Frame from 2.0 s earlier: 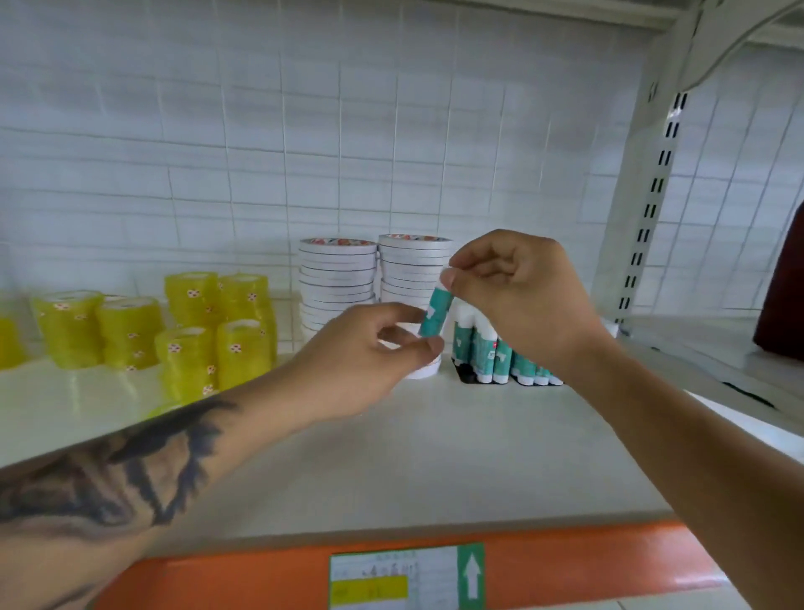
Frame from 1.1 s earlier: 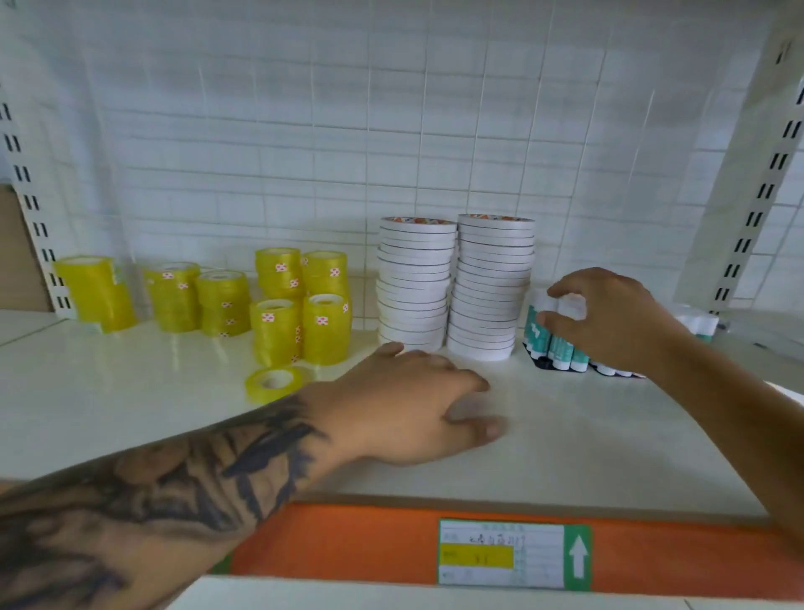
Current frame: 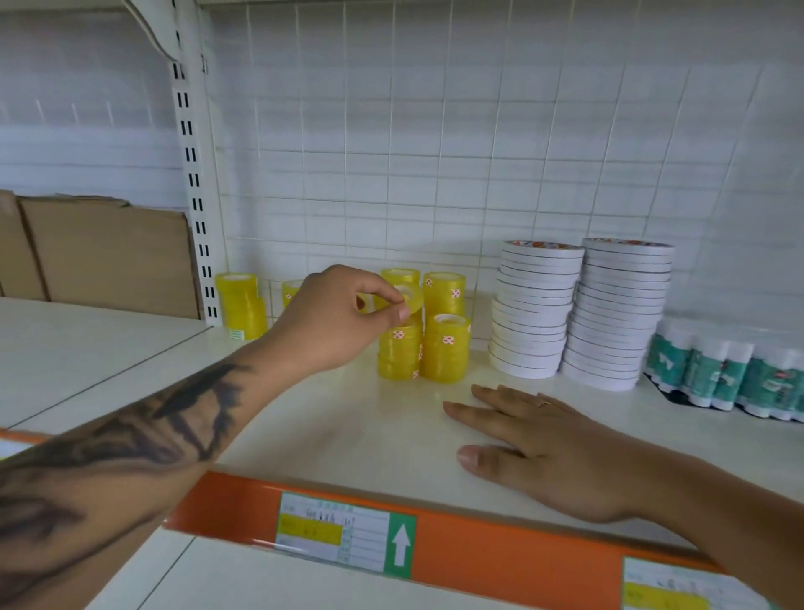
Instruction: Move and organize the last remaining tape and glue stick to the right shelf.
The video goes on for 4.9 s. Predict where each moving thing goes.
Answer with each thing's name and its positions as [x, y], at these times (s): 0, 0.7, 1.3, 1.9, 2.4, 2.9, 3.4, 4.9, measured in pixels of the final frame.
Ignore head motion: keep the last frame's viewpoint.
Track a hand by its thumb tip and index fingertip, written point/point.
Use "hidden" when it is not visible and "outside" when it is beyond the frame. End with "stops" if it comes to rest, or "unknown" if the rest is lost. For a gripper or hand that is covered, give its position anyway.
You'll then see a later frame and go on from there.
small yellowish clear tape roll: [400, 299] [401, 319] stops
left hand: [410, 307]/[406, 306] [413, 321]/[403, 302] [230, 383]/[230, 377] outside outside outside outside outside
right hand: [470, 456]/[440, 400] [471, 454]/[443, 398] [339, 482]/[327, 400] outside outside outside outside outside

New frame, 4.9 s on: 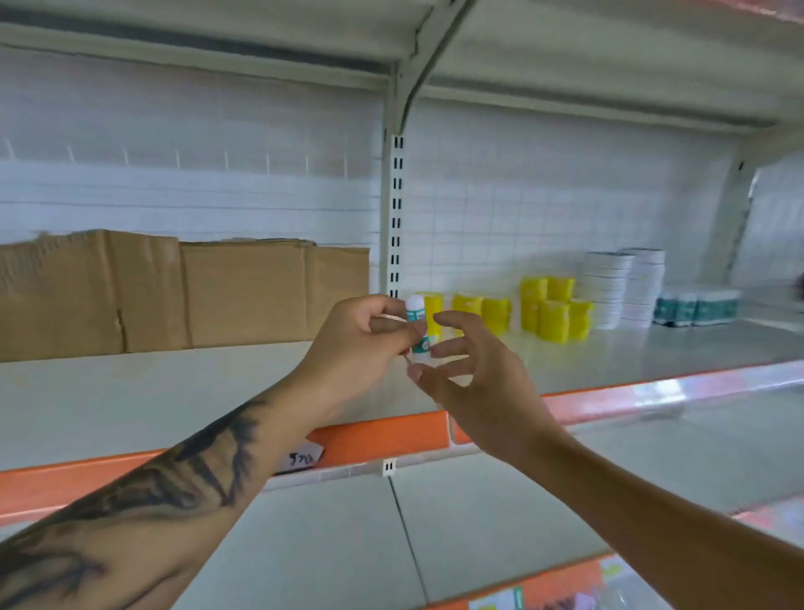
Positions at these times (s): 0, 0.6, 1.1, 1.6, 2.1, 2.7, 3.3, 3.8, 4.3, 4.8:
green and white glue stick: [417, 327] [769, 356] [785, 314] [698, 294] [693, 304] hidden hidden hidden hidden hidden
left hand: [423, 322]/[419, 321] [768, 360]/[747, 357] [781, 327]/[768, 332] [705, 345]/[682, 337] [703, 346]/[678, 328] [707, 343]/[680, 329] [741, 302]/[724, 276] [706, 304]/[692, 274] [704, 313]/[691, 289] [721, 306]/[708, 271]
right hand: [410, 367]/[430, 317] [781, 373]/[775, 358] [795, 305]/[794, 302] [692, 279]/[697, 278] [677, 294]/[676, 291] [681, 294]/[677, 286] [729, 315]/[713, 277] [711, 317]/[692, 285] [710, 322]/[688, 290] [721, 313]/[694, 272]

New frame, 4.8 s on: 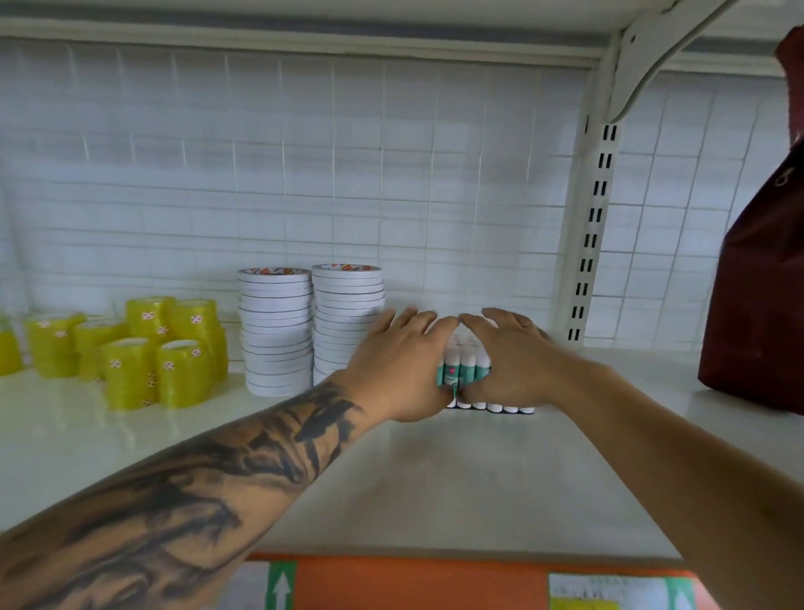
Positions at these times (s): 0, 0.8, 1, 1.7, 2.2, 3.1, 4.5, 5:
left hand: [452, 383]/[454, 313] [282, 297]/[282, 295] [283, 304]/[284, 299] [287, 301]/[290, 288] [135, 306]/[140, 288] [153, 324]/[156, 312] [124, 368]/[140, 343] [97, 346]/[115, 304]
right hand: [452, 396]/[457, 313] [320, 301]/[327, 280] [325, 304]/[333, 287] [329, 310]/[334, 293] [226, 316]/[223, 300] [152, 335]/[179, 308] [141, 384]/[177, 351] [108, 359]/[163, 317]

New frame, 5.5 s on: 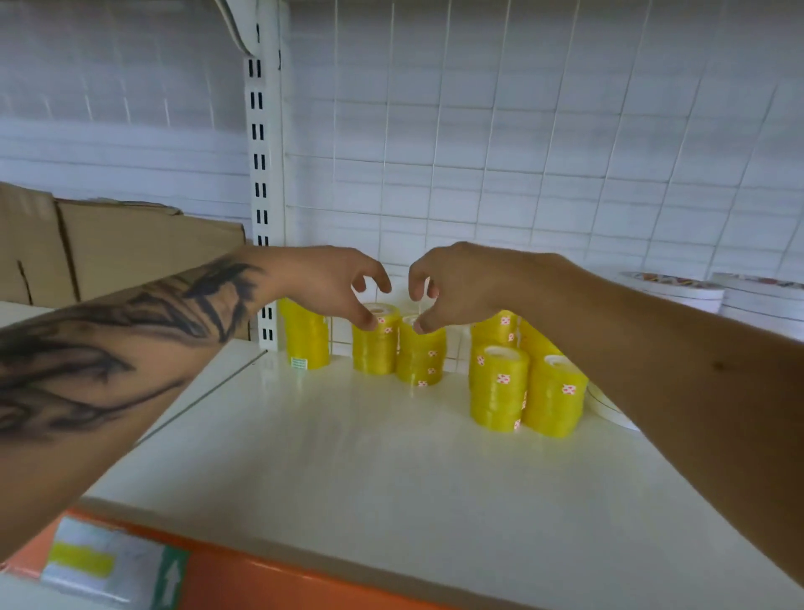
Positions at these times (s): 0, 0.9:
left hand: [383, 326]/[392, 287] [374, 338]/[393, 306]
right hand: [410, 330]/[412, 299] [408, 354]/[410, 318]

